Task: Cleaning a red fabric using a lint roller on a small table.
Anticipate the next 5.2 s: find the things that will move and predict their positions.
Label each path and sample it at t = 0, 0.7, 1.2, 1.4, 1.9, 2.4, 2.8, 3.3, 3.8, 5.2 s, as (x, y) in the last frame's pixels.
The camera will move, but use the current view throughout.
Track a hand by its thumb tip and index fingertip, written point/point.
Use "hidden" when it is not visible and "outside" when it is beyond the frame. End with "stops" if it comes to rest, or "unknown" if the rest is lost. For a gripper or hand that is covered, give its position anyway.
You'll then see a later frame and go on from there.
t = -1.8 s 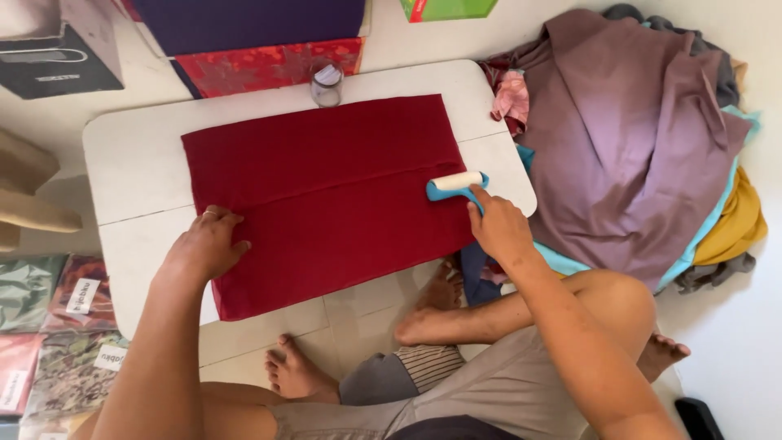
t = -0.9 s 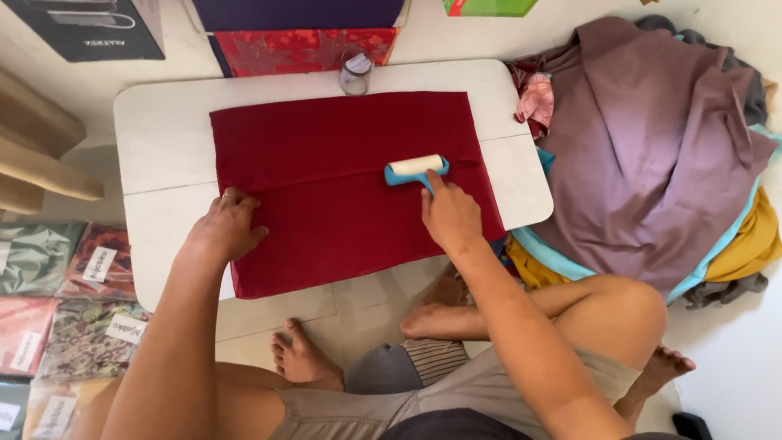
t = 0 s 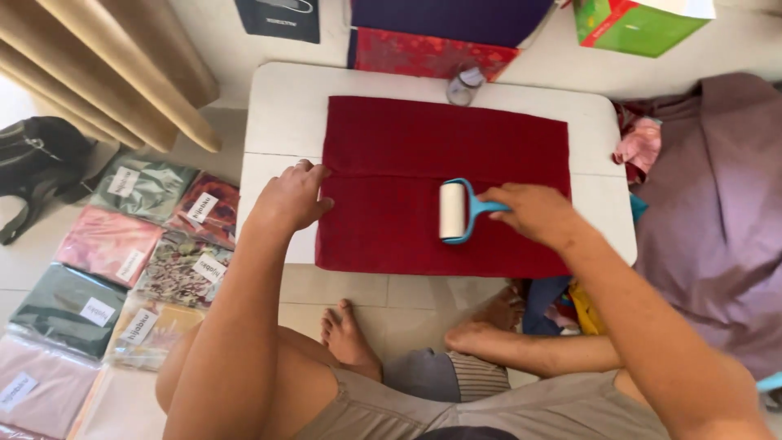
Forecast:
blue lint roller with white roll: (464, 210) (367, 197) (548, 212) (581, 219) (471, 229) (339, 223) (441, 236) (581, 256) (460, 253) (581, 258)
left hand: (331, 204)/(323, 178) (323, 208)/(328, 194) (328, 215)/(325, 205) (323, 210)/(328, 202) (320, 193)/(325, 179) (308, 196)/(316, 176) (320, 231)/(322, 187) (317, 230)/(319, 183) (322, 199)/(318, 181) (319, 224)/(324, 184)
right hand: (495, 217)/(487, 203) (401, 209)/(389, 192) (581, 225)/(571, 205) (620, 230)/(607, 209) (501, 237)/(491, 223) (370, 230)/(359, 217) (473, 248)/(462, 231) (623, 277)/(603, 249) (494, 265)/(480, 248) (617, 268)/(600, 247)

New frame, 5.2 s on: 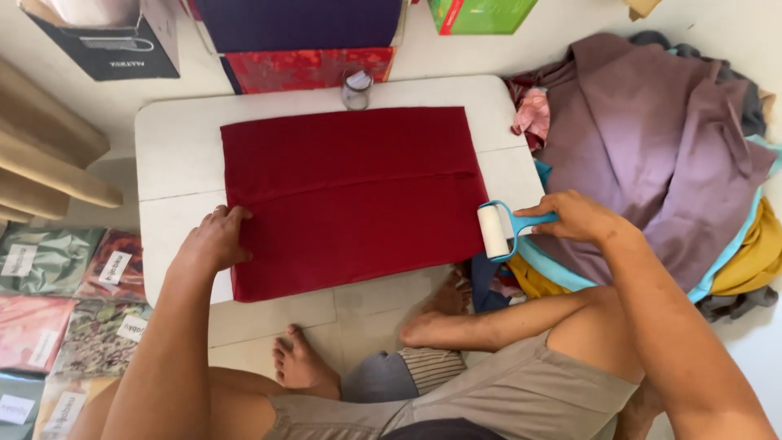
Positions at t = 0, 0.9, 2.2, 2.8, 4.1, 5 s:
blue lint roller with white roll: (502, 229) (308, 157) (342, 142) (476, 133) (466, 165) (477, 232)
left hand: (247, 257)/(244, 216) (238, 212)/(226, 182) (267, 226)/(261, 206) (264, 221)/(256, 201) (264, 223)/(257, 202) (260, 227)/(251, 203)
right hand: (534, 230)/(516, 214) (337, 159)/(317, 145) (374, 146)/(358, 129) (505, 133)/(489, 118) (475, 185)/(478, 171) (488, 257)/(487, 239)

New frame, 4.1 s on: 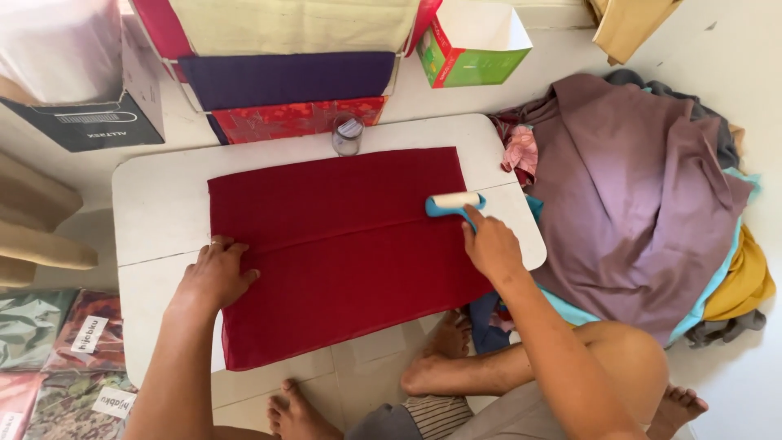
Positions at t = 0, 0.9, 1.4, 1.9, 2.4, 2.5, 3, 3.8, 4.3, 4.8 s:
blue lint roller with white roll: (456, 205) (472, 274) (459, 216) (483, 289) (430, 250) (401, 253) (246, 280) (481, 254) (345, 293) (257, 318)
left hand: (250, 273)/(241, 251) (246, 277)/(235, 251) (249, 286)/(236, 248) (238, 286)/(233, 250) (221, 279)/(231, 254) (217, 275)/(228, 251) (212, 270)/(223, 244) (232, 301)/(242, 278) (224, 277)/(221, 257) (217, 301)/(225, 277)
right hand: (466, 225)/(467, 211) (484, 299)/(481, 279) (471, 238)/(470, 221) (508, 308)/(497, 285) (456, 253)/(443, 237) (426, 252)/(413, 238) (280, 278)/(261, 264) (517, 259)/(494, 242) (376, 291)/(356, 276) (294, 319)/(270, 301)

